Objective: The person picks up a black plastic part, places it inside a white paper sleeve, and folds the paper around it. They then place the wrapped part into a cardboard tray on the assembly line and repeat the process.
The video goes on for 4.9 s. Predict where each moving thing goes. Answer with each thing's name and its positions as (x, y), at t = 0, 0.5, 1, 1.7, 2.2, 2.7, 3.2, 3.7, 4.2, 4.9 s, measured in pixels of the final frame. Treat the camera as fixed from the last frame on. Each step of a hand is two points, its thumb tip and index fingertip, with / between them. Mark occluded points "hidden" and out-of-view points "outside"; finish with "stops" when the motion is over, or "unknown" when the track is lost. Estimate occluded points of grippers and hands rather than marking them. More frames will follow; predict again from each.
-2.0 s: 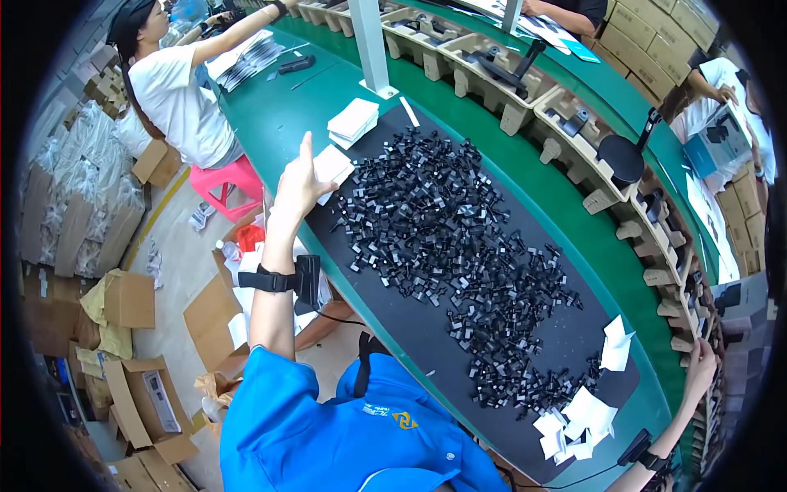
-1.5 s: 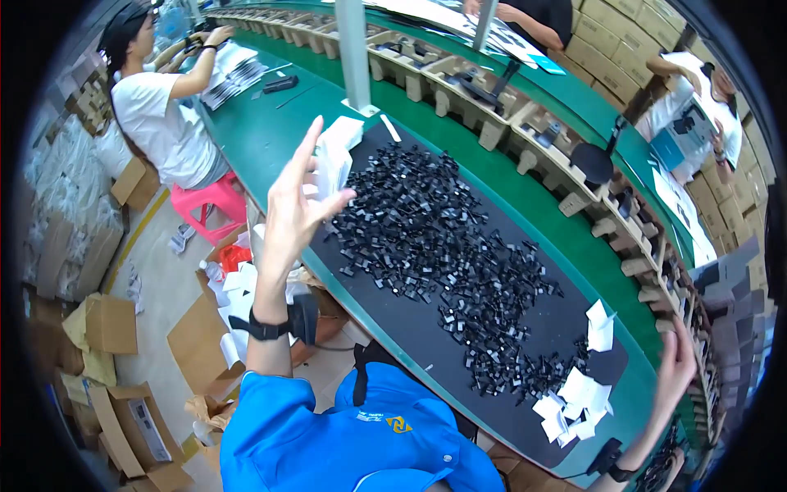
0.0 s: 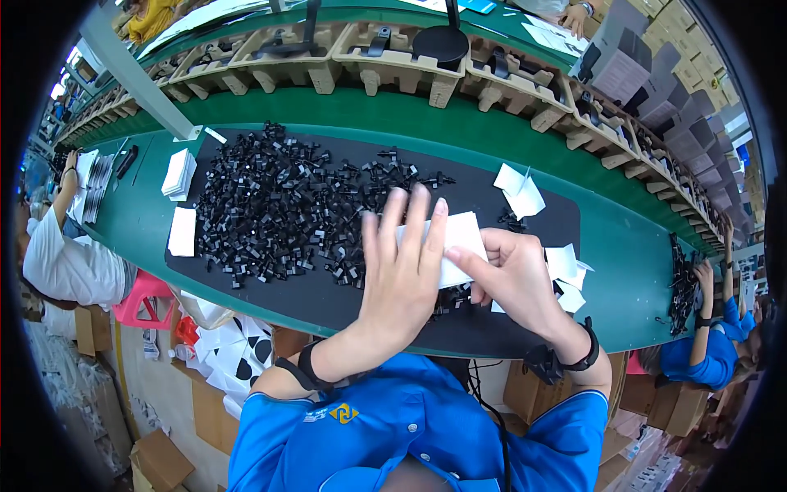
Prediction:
stack of white paper sleeves: (453, 248) (443, 241) (432, 282) (374, 263) (387, 257) (392, 255) (415, 273) (410, 253) (419, 248) (416, 250)
white paper sleeve: hidden hidden hidden (381, 279) (398, 272) (402, 272) (413, 284) (434, 264) (468, 272) (456, 276)
small black plastic part: hidden hidden hidden hidden (459, 239) (443, 232) hidden hidden hidden hidden
left hand: (429, 259)/(437, 205) (453, 263)/(472, 255) (440, 301)/(458, 277) (412, 307)/(415, 258) (418, 292)/(418, 243) (417, 291)/(419, 239) (426, 303)/(443, 245) (437, 288)/(424, 210) (451, 272)/(445, 215) (456, 282)/(431, 206)
right hand: (455, 263)/(460, 264) (452, 280)/(465, 234) (473, 306)/(462, 285) (491, 255)/(497, 236) (464, 242)/(468, 232) (460, 239)/(459, 232) (463, 304)/(438, 278) (470, 293)/(455, 267) (481, 282)/(478, 256) (486, 288)/(480, 264)

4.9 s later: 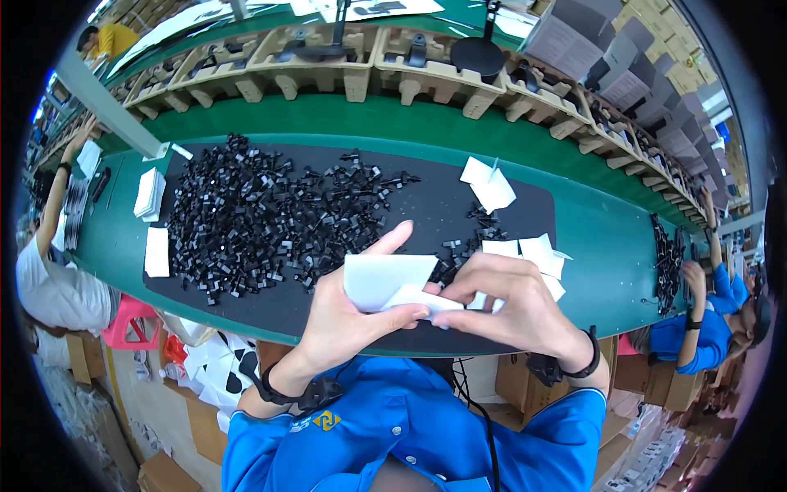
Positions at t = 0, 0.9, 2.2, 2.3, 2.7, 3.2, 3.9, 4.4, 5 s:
stack of white paper sleeves: (384, 276) (318, 231) (261, 248) (253, 247) (250, 247) (252, 239) (310, 244) (338, 292) (308, 269)
white paper sleeve: (427, 303) (587, 105) hidden hidden hidden hidden hidden hidden hidden
black stand with round base: (477, 55) (477, 55) (501, 58) (511, 61) (508, 77) (491, 74) hidden hidden hidden
left hand: (426, 311)/(400, 225) (333, 221)/(331, 211) (272, 240)/(281, 235) (265, 240)/(275, 236) (262, 239)/(271, 237) (262, 233)/(272, 230) (330, 265)/(348, 238) (358, 316)/(377, 296) (337, 314)/(344, 271)
right hand: (459, 314)/(452, 290) (589, 100)/(596, 107) (512, 46)/(524, 48) (523, 43)/(533, 42) (513, 60)/(515, 55) (499, 87)/(504, 79) (337, 284)/(303, 211) (366, 319)/(359, 302) (415, 250)/(393, 239)

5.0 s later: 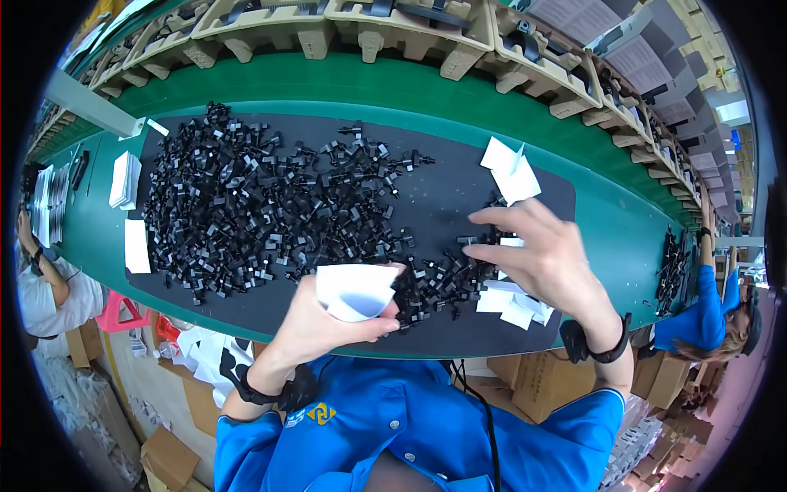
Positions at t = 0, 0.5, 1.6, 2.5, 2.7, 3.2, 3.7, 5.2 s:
stack of white paper sleeves: (357, 278) (373, 275) (383, 287) (383, 275) (376, 277) (392, 312) (251, 203) (217, 229)
white paper sleeve: (358, 301) (373, 297) (426, 293) (429, 315) (423, 314) (431, 325) (634, 93) hidden
black stand with round base: (433, 15) (433, 15) (433, 15) (433, 15) (433, 15) (433, 15) (433, 15) (555, 7)
small black plastic part: (469, 240) (448, 212) hidden hidden hidden hidden hidden hidden
left hand: (398, 335)/(402, 280) (408, 323)/(405, 244) (423, 319)/(390, 206) (404, 299)/(394, 216) (419, 317)/(382, 211) (429, 324)/(416, 237) (275, 195)/(263, 167) (240, 224)/(240, 193)
right hand: (494, 263)/(475, 250) (469, 231)/(455, 219) (449, 324)/(437, 306) (471, 305)/(443, 309) (466, 330)/(449, 307) (458, 324)/(466, 309) (643, 106)/(647, 113) (566, 23)/(577, 23)

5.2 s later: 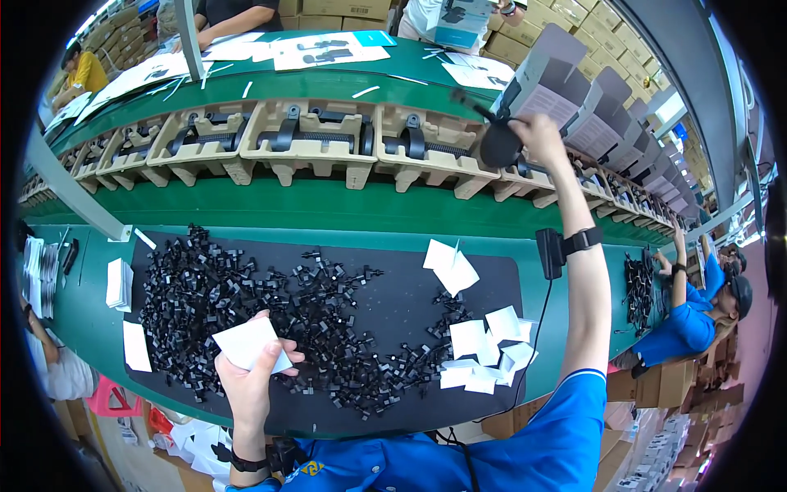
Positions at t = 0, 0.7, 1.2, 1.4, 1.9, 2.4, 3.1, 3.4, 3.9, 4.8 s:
stack of white paper sleeves: (250, 344) (278, 343) (359, 364) (374, 380) (370, 392) (354, 379) (317, 397) (317, 386) (320, 389) (331, 392)
white paper sleeve: hidden hidden hidden hidden hidden hidden (330, 411) (329, 399) (330, 400) (343, 401)
small black plastic part: hidden hidden hidden hidden hidden hidden hidden hidden (393, 338) (373, 358)
left hand: (272, 340)/(263, 314) (292, 338)/(306, 323) (382, 380)/(395, 358) (383, 396)/(399, 370) (384, 399)/(403, 373) (370, 397)/(383, 366) (356, 418)/(347, 375) (357, 409)/(348, 369) (352, 408)/(346, 372) (356, 403)/(351, 363)
right hand: (508, 122)/(518, 118) (440, 212)/(445, 172) (385, 383)/(370, 357) (401, 401)/(386, 399) (400, 390)/(379, 380) (391, 404)/(374, 391) (409, 352)/(417, 336) (396, 342)/(406, 327) (397, 347)/(398, 334) (398, 362)/(390, 355)

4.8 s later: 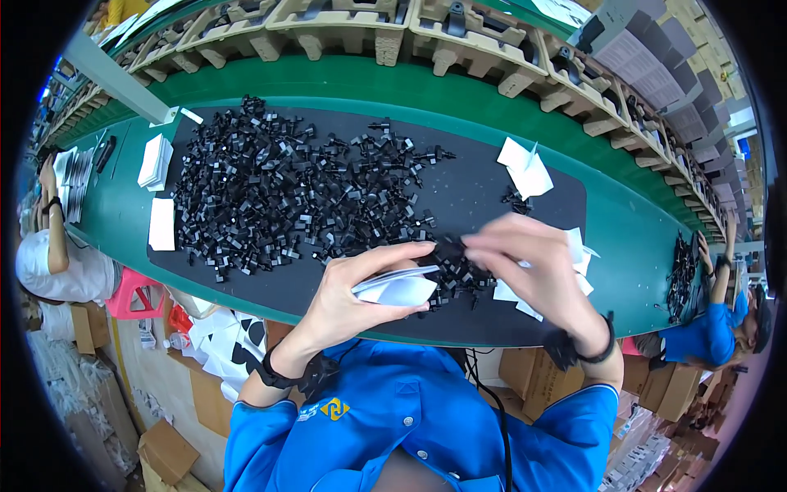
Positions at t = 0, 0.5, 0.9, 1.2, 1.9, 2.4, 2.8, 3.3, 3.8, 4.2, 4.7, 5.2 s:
stack of white paper sleeves: (392, 280) (407, 293) (413, 308) (411, 301) (415, 242) (449, 285) (353, 186) (325, 182) (380, 195) (376, 228) (380, 257) (369, 270)
white paper sleeve: (403, 293) (408, 308) (459, 313) (470, 313) (456, 279) (485, 300) (652, 113) (629, 110) hidden hidden hidden hidden
left hand: (418, 299)/(425, 246) (428, 309)/(444, 237) (445, 335)/(424, 220) (446, 326)/(425, 210) (449, 272)/(448, 215) (464, 299)/(482, 238) (376, 182)/(375, 168) (344, 173)/(341, 160) (393, 198)/(406, 184) (398, 239)/(409, 211) (391, 273)/(410, 256) (393, 293)/(405, 254)
right hand: (480, 255)/(473, 245) (464, 339)/(443, 311) (480, 345)/(467, 327) (473, 320)/(491, 287) (498, 301)/(486, 274) (488, 310)/(492, 297) (655, 117)/(661, 127) (629, 115)/(638, 116) (411, 243)/(401, 159) (405, 271)/(382, 193) (412, 294)/(388, 267) (414, 295)/(399, 274)

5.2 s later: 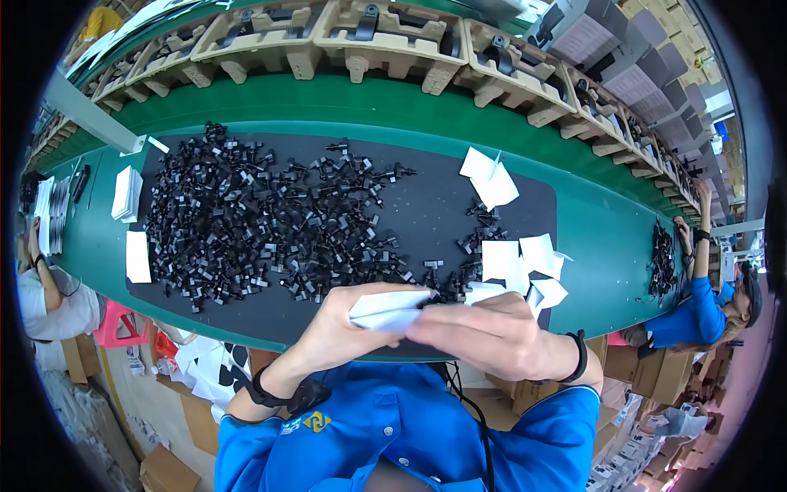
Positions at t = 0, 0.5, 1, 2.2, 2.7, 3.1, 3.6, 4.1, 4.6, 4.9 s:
stack of white paper sleeves: (389, 306) (393, 300) (348, 269) (355, 282) (363, 253) (392, 292) (302, 215) (301, 218) (368, 229) (369, 264)
white paper sleeve: hidden (403, 310) (353, 282) (419, 282) (410, 288) (427, 298) (588, 99) (579, 101) hidden hidden
left hand: (413, 327)/(421, 285) (411, 328)/(419, 285) (389, 305)/(383, 261) (399, 295)/(365, 205) (402, 283)/(380, 207) (410, 298)/(404, 228) (321, 204)/(318, 191) (319, 211)/(312, 194) (384, 242)/(400, 229) (380, 280)/(398, 265)
right hand: (441, 329)/(428, 310) (486, 280)/(470, 268) (486, 224)/(477, 214) (430, 290)/(423, 257) (451, 287)/(426, 268) (443, 294)/(441, 280) (594, 97)/(600, 104) (584, 107)/(598, 107) (379, 259)/(373, 200) (398, 283)/(384, 263)

